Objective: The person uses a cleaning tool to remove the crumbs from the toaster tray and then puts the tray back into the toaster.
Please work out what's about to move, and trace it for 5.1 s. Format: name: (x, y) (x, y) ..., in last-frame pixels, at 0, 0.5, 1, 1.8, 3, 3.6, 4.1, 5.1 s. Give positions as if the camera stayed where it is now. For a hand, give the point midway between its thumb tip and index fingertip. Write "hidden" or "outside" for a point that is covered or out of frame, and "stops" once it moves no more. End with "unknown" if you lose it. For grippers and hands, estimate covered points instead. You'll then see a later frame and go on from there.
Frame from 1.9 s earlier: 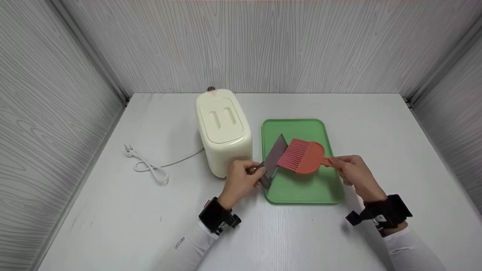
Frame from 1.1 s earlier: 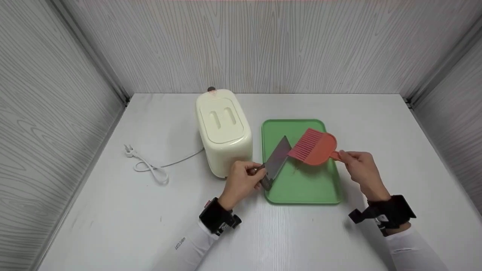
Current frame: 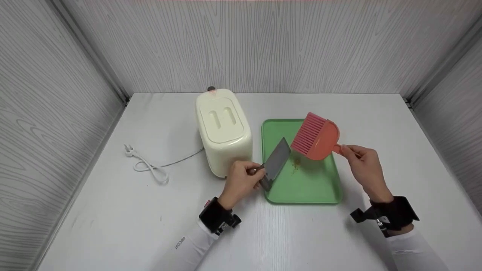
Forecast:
red hand brush: (321, 139) (318, 138) (315, 141) (312, 146) (302, 153) (297, 160) (300, 163) (313, 154)
metal toaster crumb tray: (276, 163) (277, 164) (278, 163) (276, 162) (272, 166) (268, 170) (270, 161) (275, 162)
right hand: (336, 144) (332, 144) (329, 148) (326, 151) (320, 155) (315, 163) (318, 164) (330, 154)

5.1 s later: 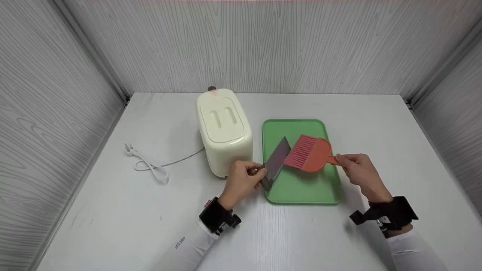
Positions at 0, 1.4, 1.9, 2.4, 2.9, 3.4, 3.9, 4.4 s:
red hand brush: (313, 154) (299, 166) (299, 164) (301, 161) (302, 160) (298, 166) (300, 164) (302, 163)
right hand: (330, 155) (315, 164) (316, 163) (318, 160) (320, 160) (314, 167) (315, 163) (318, 161)

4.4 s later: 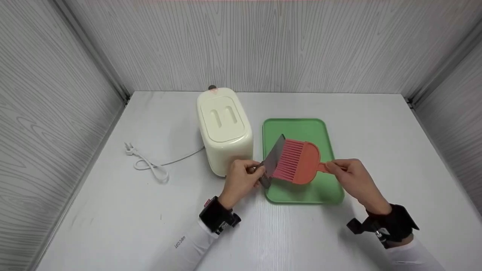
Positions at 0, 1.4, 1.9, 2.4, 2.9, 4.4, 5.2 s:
red hand brush: (303, 163) (321, 147) (324, 142) (320, 141) (317, 146) (312, 152) (320, 149)
right hand: (319, 161) (333, 149) (338, 147) (333, 148) (329, 152) (330, 156) (335, 151)

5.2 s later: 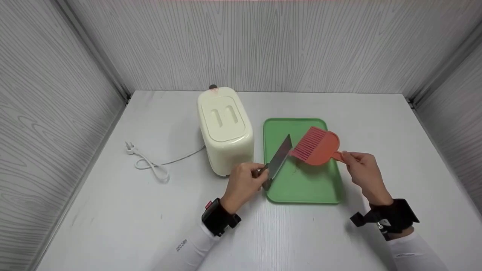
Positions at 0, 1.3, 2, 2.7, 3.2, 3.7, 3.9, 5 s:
red hand brush: (321, 148) (334, 147) (342, 153) (357, 148) (369, 150) (367, 154) (366, 155) (367, 158)
left hand: (265, 167) (259, 169) (256, 172) stops
right hand: (336, 151) (354, 159) (356, 165) (371, 161) (381, 162) (380, 164) (379, 166) (378, 171)

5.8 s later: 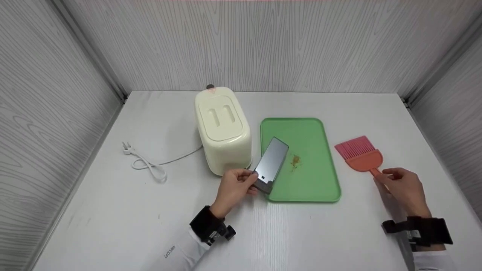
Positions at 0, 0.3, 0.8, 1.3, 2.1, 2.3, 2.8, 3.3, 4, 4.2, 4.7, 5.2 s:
metal toaster crumb tray: (271, 163) (272, 163) (272, 162) (274, 161) (274, 158) (274, 158) (274, 158) (274, 162) (270, 171) (270, 171) (271, 171) (271, 177)
left hand: (255, 172) (255, 172) (255, 171) (256, 170) (258, 168) (258, 168) (258, 169) (260, 172) (262, 176) (263, 176) (264, 178) (253, 168)
right hand: (374, 169) (371, 164) (346, 163) (317, 169) (272, 177) (268, 179) (265, 180) (270, 185) (277, 190) (278, 189) (279, 191) (280, 196)

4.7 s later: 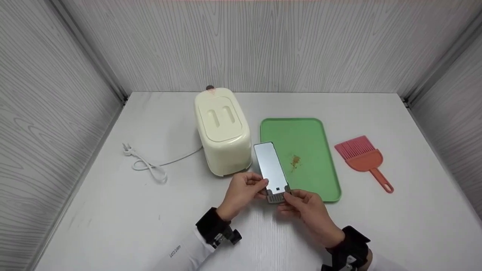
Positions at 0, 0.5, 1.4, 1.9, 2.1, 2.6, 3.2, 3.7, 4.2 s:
metal toaster crumb tray: (271, 172) (271, 178) (261, 200) (252, 206) (250, 205) (247, 202) (247, 202) (247, 201) (246, 198)
left hand: (265, 178) (253, 168) (219, 158) (207, 149) (207, 144) (220, 142) stops
right hand: (279, 191) (280, 197) (274, 220) (265, 226) (263, 225) (259, 222) (257, 220) (258, 218) (256, 216)

